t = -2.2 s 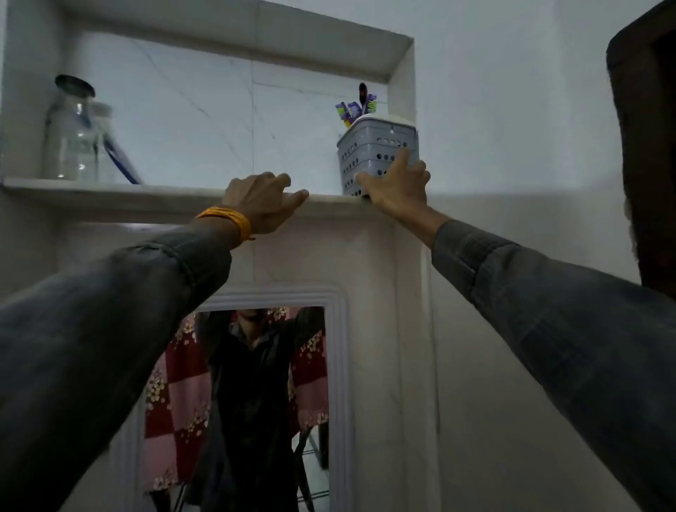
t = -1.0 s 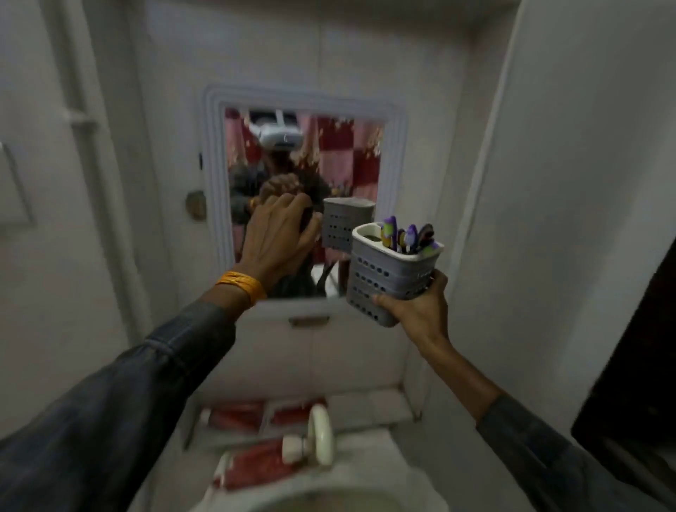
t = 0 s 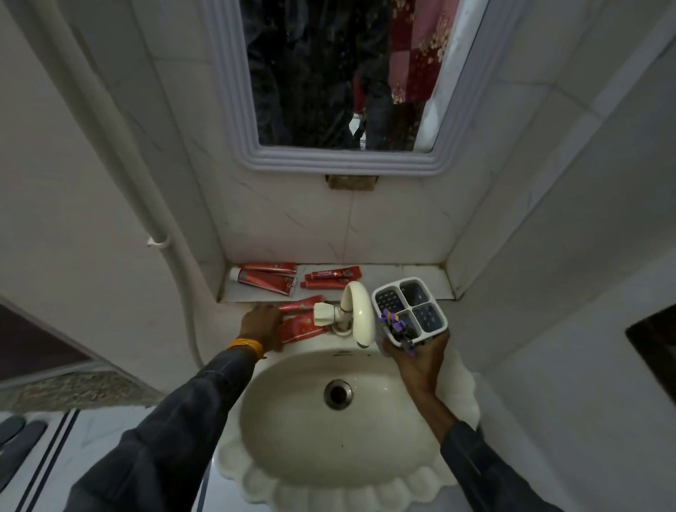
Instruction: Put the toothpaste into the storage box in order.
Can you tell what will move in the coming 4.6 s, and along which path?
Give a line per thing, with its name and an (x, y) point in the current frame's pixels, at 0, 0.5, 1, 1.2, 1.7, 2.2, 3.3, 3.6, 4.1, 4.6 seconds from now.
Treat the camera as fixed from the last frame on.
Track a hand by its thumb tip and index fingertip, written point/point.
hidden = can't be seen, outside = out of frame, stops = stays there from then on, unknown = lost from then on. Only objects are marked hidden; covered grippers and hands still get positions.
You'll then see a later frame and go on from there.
large red toothpaste tube: (296, 320) (278, 263) (402, 271) (392, 288) (392, 299) stops
slim red toothpaste tube: (303, 336) (303, 336) (303, 336) (303, 336) (303, 336) (304, 316) (388, 291) hidden hidden hidden
red toothpaste tube with white cap: (263, 280) (263, 280) (263, 280) (263, 280) (263, 280) (263, 280) (263, 280) (263, 280) (277, 281) (318, 246)
left hand: (282, 348)/(280, 322) (298, 284)/(285, 276) (396, 271)/(392, 266) (385, 289)/(384, 278) (382, 289)/(384, 293) (294, 321)/(294, 314) (380, 292)/(384, 286) (339, 268)/(339, 267) (276, 269)/(270, 267) (325, 256)/(320, 246)
right hand: (376, 342)/(427, 320) (372, 337)/(421, 316) (375, 335)/(423, 317) (374, 335)/(422, 316) (371, 337)/(413, 314) (372, 336)/(419, 316) (372, 336)/(417, 310) (374, 340)/(412, 308) (375, 342)/(416, 309) (374, 338)/(417, 310)

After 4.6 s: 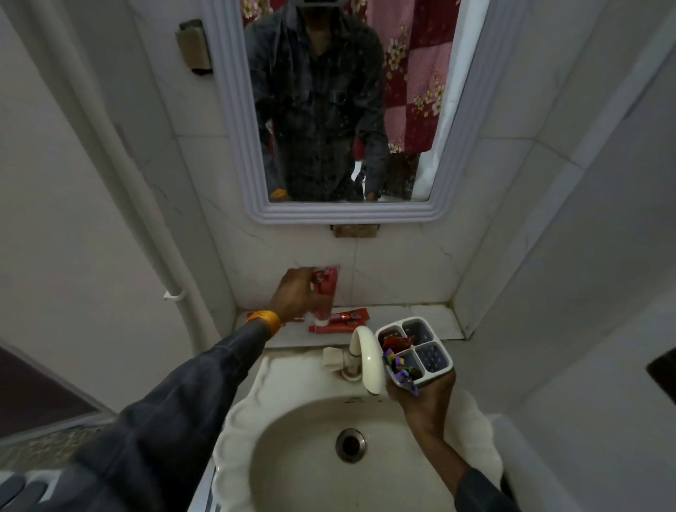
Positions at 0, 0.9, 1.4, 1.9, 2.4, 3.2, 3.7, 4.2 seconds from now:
red toothpaste tube with white cap: (324, 292) (433, 337) (435, 329) stops
small red toothpaste tube: (334, 328) (334, 328) (345, 325) (348, 300) (419, 312) (421, 332) stops
small red printed toothpaste tube: (349, 316) (349, 316) (349, 316) (349, 316) (349, 316) (347, 313) (340, 298) (443, 306)
left hand: (331, 302)/(326, 293) (419, 333)/(416, 333) (329, 332)/(325, 327) (356, 318)/(344, 310) (424, 330)/(416, 316) (330, 317)/(329, 310) (336, 322)/(330, 309) (437, 332)/(430, 320)

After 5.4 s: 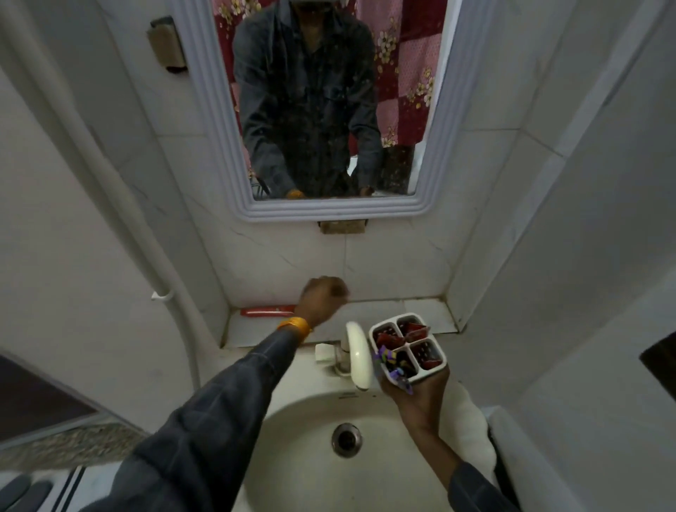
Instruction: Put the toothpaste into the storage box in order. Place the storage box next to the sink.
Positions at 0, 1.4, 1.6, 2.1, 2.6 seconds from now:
gray perforated storage box with toothbrushes: (407, 350) (414, 358) (414, 358) (420, 324) (438, 295)
slim red toothpaste tube: (268, 311) (426, 340) hidden hidden hidden
left hand: (343, 299)/(345, 296) (426, 330)/(420, 332) (425, 331)/(417, 338) (365, 286)/(353, 263) (386, 283)/(379, 257)
right hand: (376, 380)/(414, 353) (372, 373)/(409, 356) (385, 369)/(412, 359) (391, 341)/(426, 323) (407, 306)/(448, 298)

